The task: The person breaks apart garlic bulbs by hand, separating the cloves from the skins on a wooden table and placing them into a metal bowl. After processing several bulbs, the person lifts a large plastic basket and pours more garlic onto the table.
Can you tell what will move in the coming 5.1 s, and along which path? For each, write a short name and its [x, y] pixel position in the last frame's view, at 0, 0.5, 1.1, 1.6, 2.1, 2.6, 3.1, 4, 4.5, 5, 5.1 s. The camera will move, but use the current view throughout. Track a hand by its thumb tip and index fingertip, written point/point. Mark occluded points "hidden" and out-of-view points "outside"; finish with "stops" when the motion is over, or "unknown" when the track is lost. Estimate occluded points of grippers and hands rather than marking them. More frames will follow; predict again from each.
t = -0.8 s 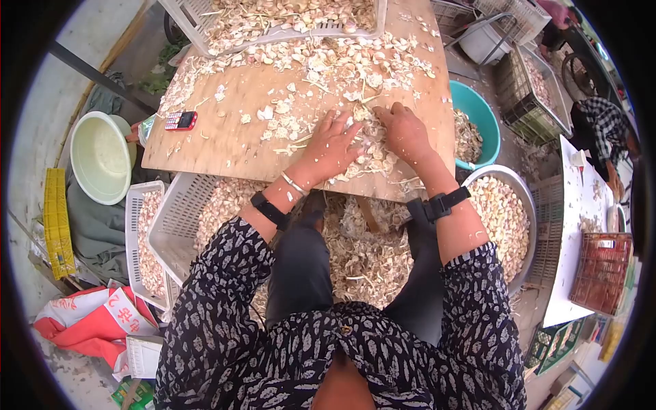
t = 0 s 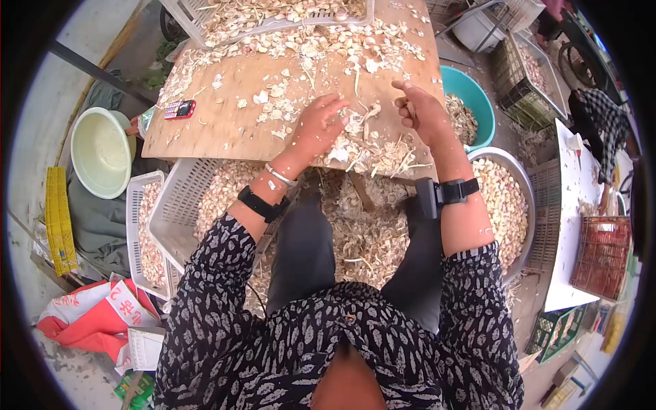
large white plastic basket: [272, 13] [272, 13] [272, 13] [272, 13] [272, 13] [272, 13] outside outside outside outside outside
pile of garlic skins and stems: [371, 149] [379, 151] [382, 154] [379, 150] [353, 158] hidden hidden hidden hidden hidden hidden
handful of garlic cloves: [407, 108] [473, 137] hidden hidden hidden hidden hidden hidden hidden hidden hidden
heap of unsorted garlic: [282, 12] [282, 12] [282, 12] [282, 12] [282, 12] [282, 12] outside outside outside outside [257, 4]
left hand: [344, 119]/[345, 101] [352, 161]/[353, 139] [252, 90]/[250, 88] [303, 145]/[301, 141] [318, 130]/[311, 103] [195, 32]/[182, 23] outside outside outside outside outside
right hand: [407, 91]/[393, 85] [486, 137]/[478, 116] [507, 204]/[512, 195] [387, 116]/[382, 104] [347, 140]/[345, 115] [382, 13]/[383, 5] outside outside outside [266, 16]/[278, 12] outside

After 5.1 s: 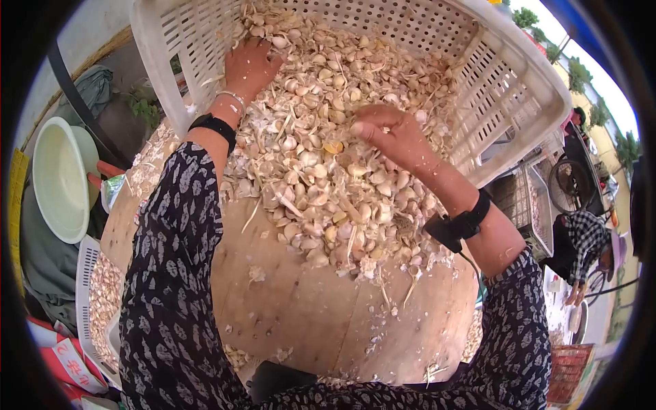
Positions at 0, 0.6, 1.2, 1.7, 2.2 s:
heap of unsorted garlic: [338, 149] [330, 167] [336, 186] [328, 196] [328, 207]
left hand: [281, 58]/[266, 46] [332, 131]/[306, 128] [338, 56]/[325, 36] [336, 129]/[315, 121] [277, 134]/[265, 106]
right hand: [359, 130]/[363, 115] [360, 119]/[371, 103] [383, 77]/[391, 69] [365, 155]/[366, 139] [415, 155]/[415, 139]

